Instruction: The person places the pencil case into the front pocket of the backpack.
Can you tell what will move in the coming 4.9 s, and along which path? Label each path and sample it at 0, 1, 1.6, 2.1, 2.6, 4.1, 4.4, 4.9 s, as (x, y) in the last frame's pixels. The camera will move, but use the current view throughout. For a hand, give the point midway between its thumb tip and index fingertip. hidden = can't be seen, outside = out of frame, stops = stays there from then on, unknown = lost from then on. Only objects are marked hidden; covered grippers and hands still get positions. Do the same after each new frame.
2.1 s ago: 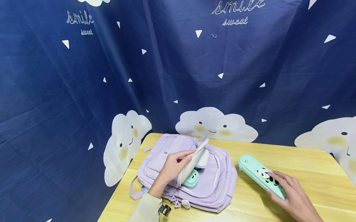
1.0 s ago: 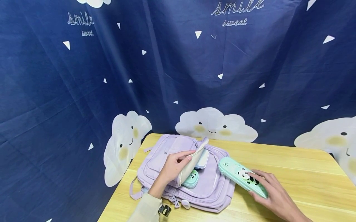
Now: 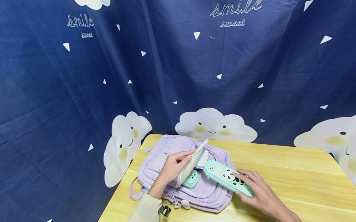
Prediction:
mint green panda pencil case: (229, 179) (221, 184) (213, 181) (207, 179) (202, 177) (207, 179) stops
right hand: (235, 185) (227, 190) (219, 187) (214, 184) (207, 180) (222, 186) (226, 187) (226, 187)

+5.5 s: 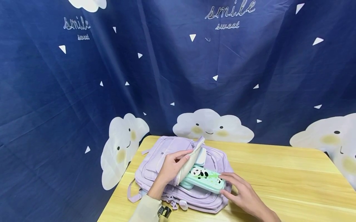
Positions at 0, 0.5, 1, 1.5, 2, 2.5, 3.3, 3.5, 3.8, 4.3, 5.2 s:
mint green panda pencil case: (202, 179) (198, 177) (194, 177) (192, 176) (191, 176) (190, 175) (192, 175) (192, 175) (192, 175) hidden hidden
left hand: (190, 154) (190, 155) (189, 154) (190, 154) (191, 154) (191, 154) (192, 156) (194, 157) (197, 159) (204, 167) (206, 183)
right hand: (218, 186) (212, 183) (206, 181) (201, 179) (196, 177) (193, 176) (205, 172) (211, 170) (220, 164) (236, 151) (248, 139)

